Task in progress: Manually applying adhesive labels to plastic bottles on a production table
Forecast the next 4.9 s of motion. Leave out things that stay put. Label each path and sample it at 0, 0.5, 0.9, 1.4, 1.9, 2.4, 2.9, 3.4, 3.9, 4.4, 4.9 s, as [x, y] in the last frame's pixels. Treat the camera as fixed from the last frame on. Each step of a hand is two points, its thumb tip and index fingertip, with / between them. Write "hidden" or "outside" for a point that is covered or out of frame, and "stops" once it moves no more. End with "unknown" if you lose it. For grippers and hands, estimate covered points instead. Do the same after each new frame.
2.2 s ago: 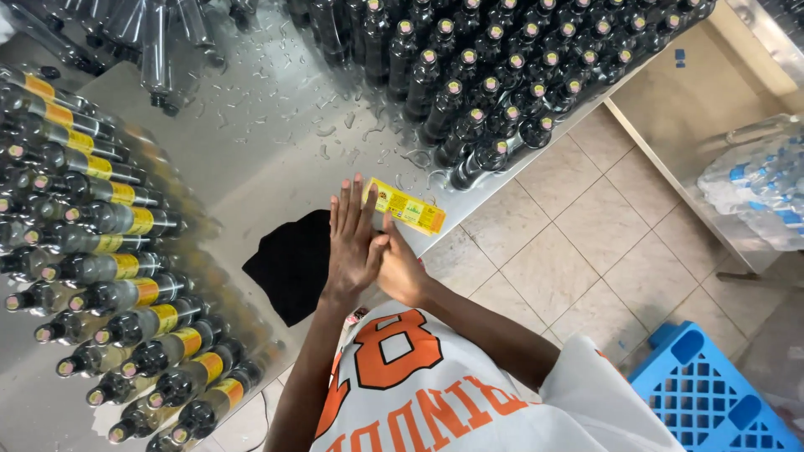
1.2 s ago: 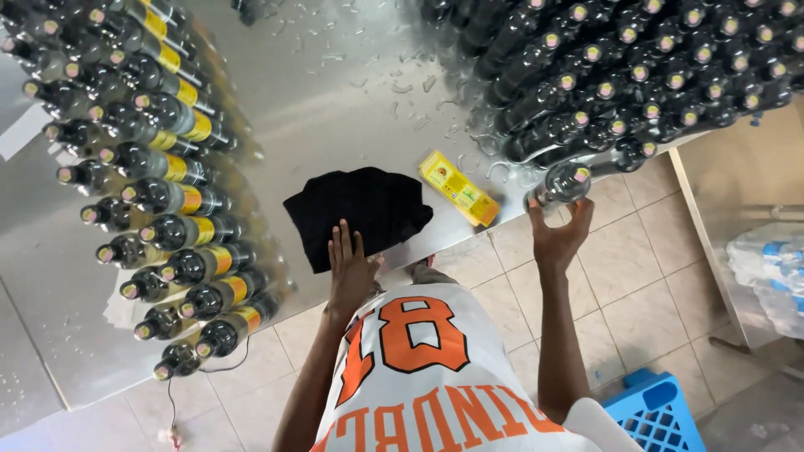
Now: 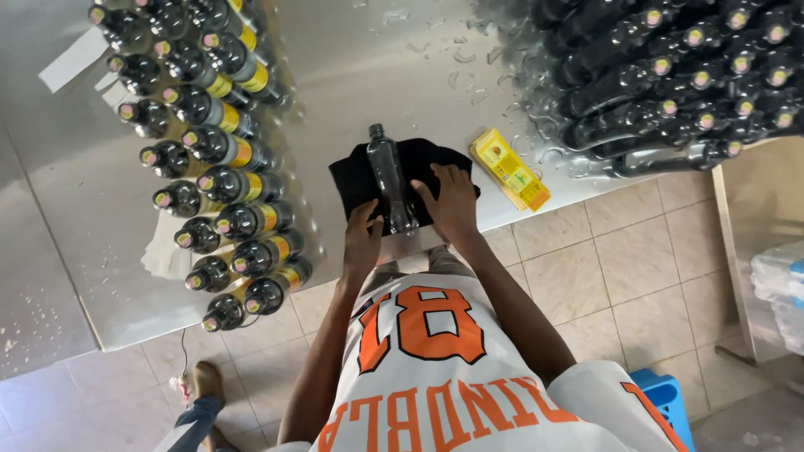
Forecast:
yellow adhesive label: [510, 169] [510, 169] [513, 167] [501, 193] [497, 212] [478, 189] [507, 204] [483, 192] [444, 195] [494, 172] [491, 185]
white backing paper strip: hidden hidden hidden hidden hidden hidden hidden [460, 202] [339, 212] [116, 265] [162, 253]
left hand: [379, 218]/[376, 200] [395, 210]/[395, 187] [429, 204]/[431, 181] [471, 190]/[471, 172] [484, 198]/[480, 185] [441, 180]/[437, 169] [488, 192]/[499, 175] [485, 210]/[483, 176] [288, 220]/[309, 194] [68, 284]/[78, 277] [246, 259]/[248, 250]
right hand: [414, 181]/[434, 166] [493, 180]/[499, 173] [513, 179]/[512, 172] [491, 201]/[505, 171] [489, 207]/[488, 186] [518, 202]/[510, 192] [513, 204]/[511, 187] [475, 207]/[473, 193] [487, 200]/[483, 191] [527, 181]/[521, 169] [507, 196]/[503, 188]

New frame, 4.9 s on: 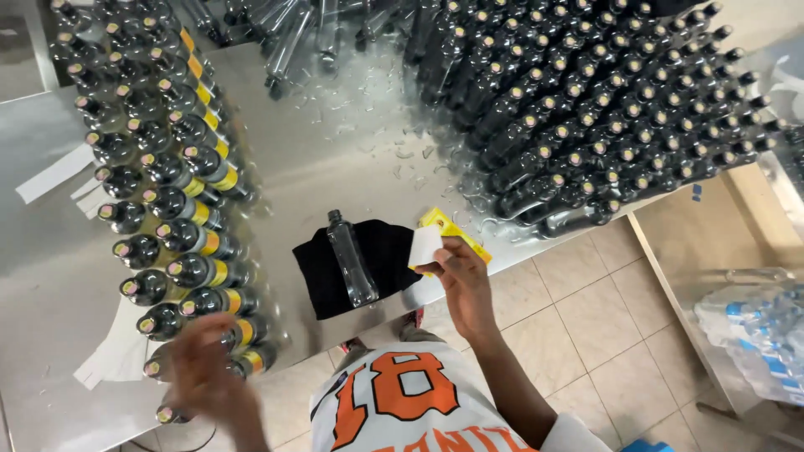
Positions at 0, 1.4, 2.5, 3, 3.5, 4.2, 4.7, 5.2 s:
clear capped plastic bottle: [352, 261] [352, 261] [352, 261] [352, 261] [352, 261] [360, 248] [390, 230] [373, 247]
yellow adhesive label: [427, 246] [359, 272] [353, 255] [352, 257] [352, 259] [362, 249] [397, 248] [394, 265]
left hand: [205, 334]/[207, 324] [345, 274]/[342, 283] [340, 256]/[336, 266] [340, 258]/[336, 266] [340, 259]/[335, 266] [353, 246]/[345, 251] [370, 249]/[352, 245] [353, 252]/[365, 245]
right hand: [440, 253]/[437, 247] [369, 265]/[377, 269] [365, 247]/[370, 250] [364, 251]/[369, 251] [364, 252]/[369, 253] [364, 273]/[363, 261] [374, 278]/[388, 260] [369, 285]/[386, 248]

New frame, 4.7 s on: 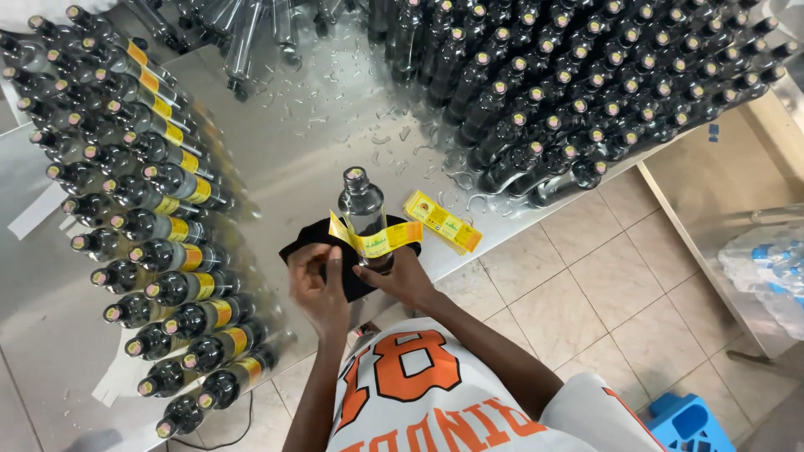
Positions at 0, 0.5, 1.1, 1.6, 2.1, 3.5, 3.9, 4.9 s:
clear capped plastic bottle: [366, 222] [345, 244] [334, 250] [353, 227] [357, 230] [355, 228] [347, 234] [261, 224]
yellow adhesive label: [374, 240] [368, 259] [355, 253] [371, 241] [373, 245] [370, 232] [368, 237] [264, 236]
left hand: [338, 248]/[320, 246] [323, 252]/[336, 243] [294, 248]/[325, 228] [368, 255]/[334, 220] [385, 256]/[341, 222] [391, 231]/[349, 207] [364, 225]/[328, 206] [302, 306]/[262, 279]
right hand: [353, 275]/[367, 253] [344, 283]/[359, 243] [354, 303]/[351, 270] [365, 285]/[371, 260] [369, 276]/[389, 236] [383, 256]/[399, 226] [382, 261]/[394, 230] [253, 254]/[265, 225]

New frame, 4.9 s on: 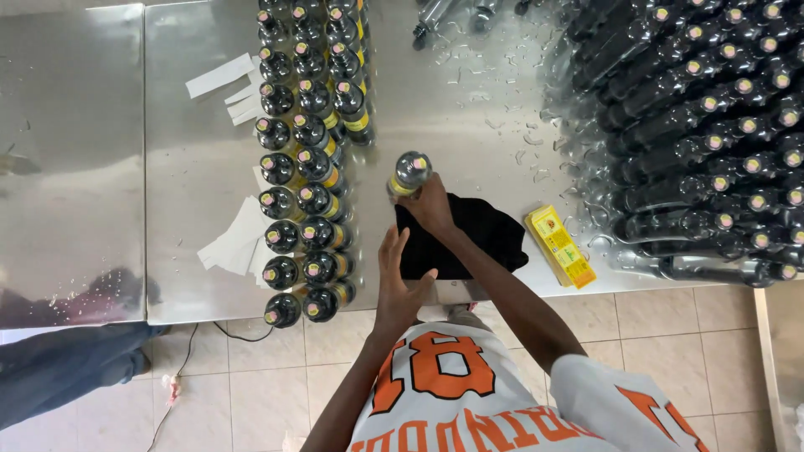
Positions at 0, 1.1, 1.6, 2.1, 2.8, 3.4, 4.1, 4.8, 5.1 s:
clear capped plastic bottle: [408, 176] [351, 144] stops
clear capped plastic bottle: [666, 192] [683, 224] [659, 217] [484, 206] [436, 237] [453, 231] [438, 232] [444, 237] [446, 234]
yellow adhesive label: [402, 187] [357, 152] stops
left hand: [437, 269]/[406, 228] [453, 270]/[450, 247] [455, 283]/[452, 262] [439, 286]/[434, 267] [427, 271]/[422, 251] [442, 260]/[445, 240] [423, 256]/[426, 236] [433, 251]/[430, 228] [469, 248]/[473, 228]
right hand: [388, 199]/[407, 177] [663, 212]/[740, 218] [634, 214]/[692, 209] [488, 189]/[519, 160] [436, 216]/[451, 203] [449, 254]/[468, 232] [434, 256]/[453, 235] [547, 250]/[560, 242] [561, 254]/[561, 249]

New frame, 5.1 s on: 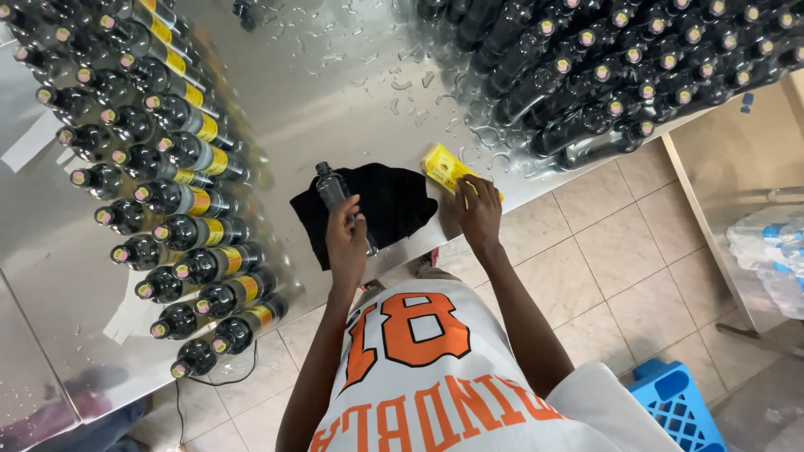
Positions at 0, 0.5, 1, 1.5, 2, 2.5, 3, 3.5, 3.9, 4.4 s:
yellow adhesive label: [460, 176] [442, 189] [441, 200] [415, 208] [431, 212] [448, 182] [391, 198] [447, 164] [396, 201] [349, 210]
white backing paper strip: hidden hidden hidden hidden hidden [411, 209] [288, 232] [85, 305] [125, 285] [125, 285]
left hand: [362, 218]/[358, 196] [420, 182]/[417, 172] [428, 194]/[425, 185] [403, 179]/[400, 158] [426, 196]/[420, 171] [421, 207]/[426, 184] [230, 248]/[259, 251] [49, 353]/[61, 345] [301, 258]/[294, 242] [348, 225]/[339, 211]
right hand: [459, 186]/[458, 182] [442, 196]/[446, 173] [443, 186]/[446, 178] [462, 194]/[458, 184] [441, 206]/[439, 196] [421, 206]/[422, 196] [431, 195]/[429, 188] [465, 167]/[465, 164] [413, 200]/[411, 194] [362, 244]/[354, 227]

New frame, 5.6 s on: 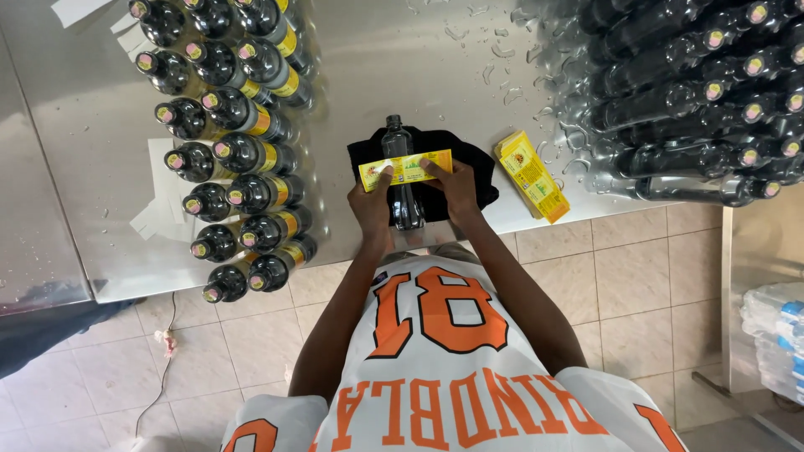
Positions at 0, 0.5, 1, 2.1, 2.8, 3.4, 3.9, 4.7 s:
clear capped plastic bottle: [401, 173] [401, 173] [401, 173] [401, 173] [402, 173] [484, 158] [497, 163] [461, 163]
yellow adhesive label: [406, 168] [406, 170] [407, 171] [405, 173] [402, 172] [482, 177] [494, 193] [479, 187]
left hand: [395, 167]/[391, 177] [396, 167]/[392, 177] [396, 169]/[392, 180] [394, 170]/[391, 183] [392, 169]/[388, 179] [461, 173]/[424, 136] [472, 181]/[475, 164] [442, 154]/[466, 127]
right hand: [418, 159]/[425, 162] [419, 160]/[425, 163] [419, 162]/[425, 165] [417, 165]/[423, 166] [415, 169]/[421, 164] [439, 212]/[459, 178] [444, 198]/[488, 164] [443, 230]/[468, 185]

